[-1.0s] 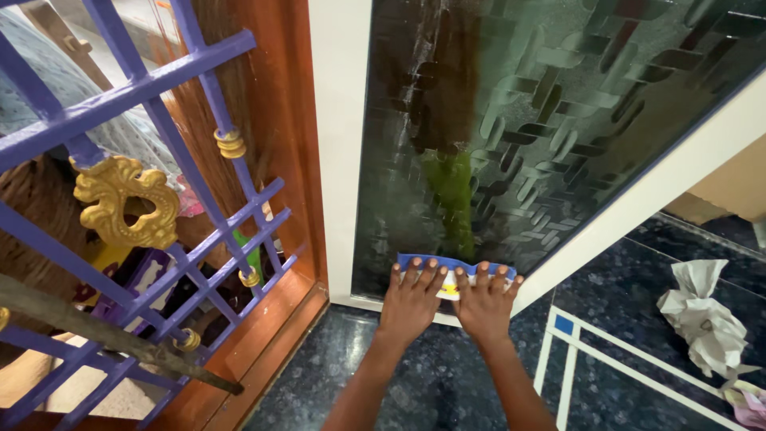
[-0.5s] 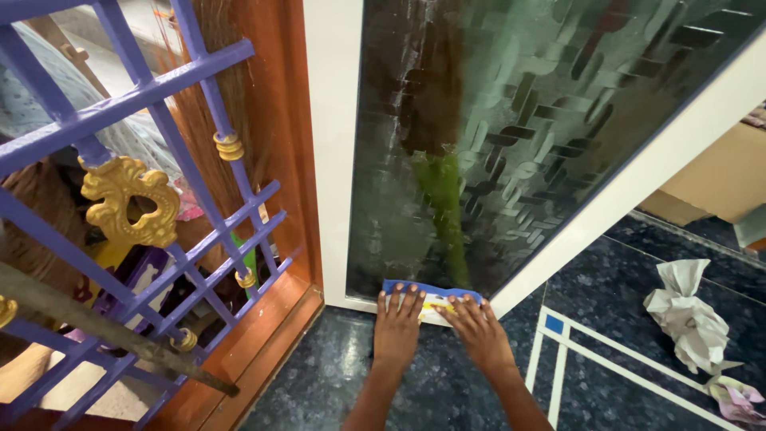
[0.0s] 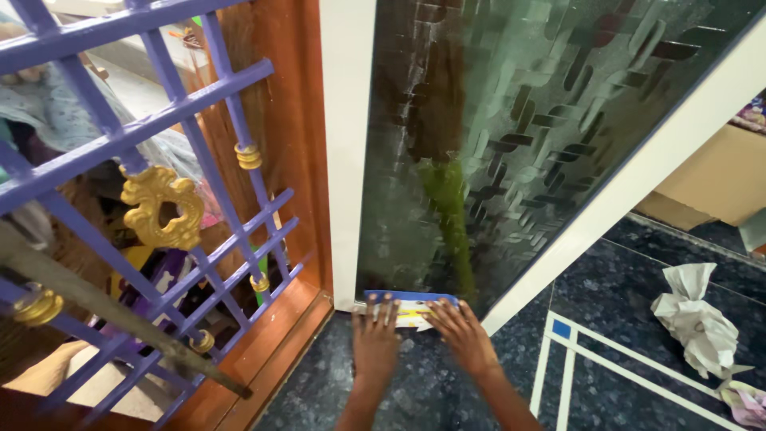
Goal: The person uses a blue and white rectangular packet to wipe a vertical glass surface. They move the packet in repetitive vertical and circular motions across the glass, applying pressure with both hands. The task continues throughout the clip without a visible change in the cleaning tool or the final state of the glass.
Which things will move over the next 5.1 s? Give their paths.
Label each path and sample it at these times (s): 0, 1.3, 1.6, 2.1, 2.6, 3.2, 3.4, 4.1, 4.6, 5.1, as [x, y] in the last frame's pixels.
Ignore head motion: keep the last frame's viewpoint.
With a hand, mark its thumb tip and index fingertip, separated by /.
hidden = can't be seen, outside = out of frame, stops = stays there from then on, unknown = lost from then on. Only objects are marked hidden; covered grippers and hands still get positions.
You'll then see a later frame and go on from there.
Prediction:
blue and white rectangular packet: [410, 310] [410, 267] [411, 264] [414, 244] [411, 276] [477, 186] [484, 182] [477, 189] [477, 191] [466, 177]
left hand: [399, 337]/[394, 301] [392, 284]/[401, 254] [392, 279]/[405, 250] [405, 273]/[416, 231] [398, 298]/[410, 265] [460, 227]/[481, 172] [478, 219]/[495, 158] [468, 236]/[487, 165] [446, 233]/[485, 175] [443, 199]/[482, 146]
right hand: [442, 339]/[425, 311] [435, 292]/[413, 268] [436, 285]/[416, 260] [435, 272]/[419, 247] [439, 300]/[416, 274] [513, 228]/[492, 180] [510, 220]/[504, 166] [498, 237]/[494, 185] [508, 240]/[488, 188] [457, 227]/[472, 174]

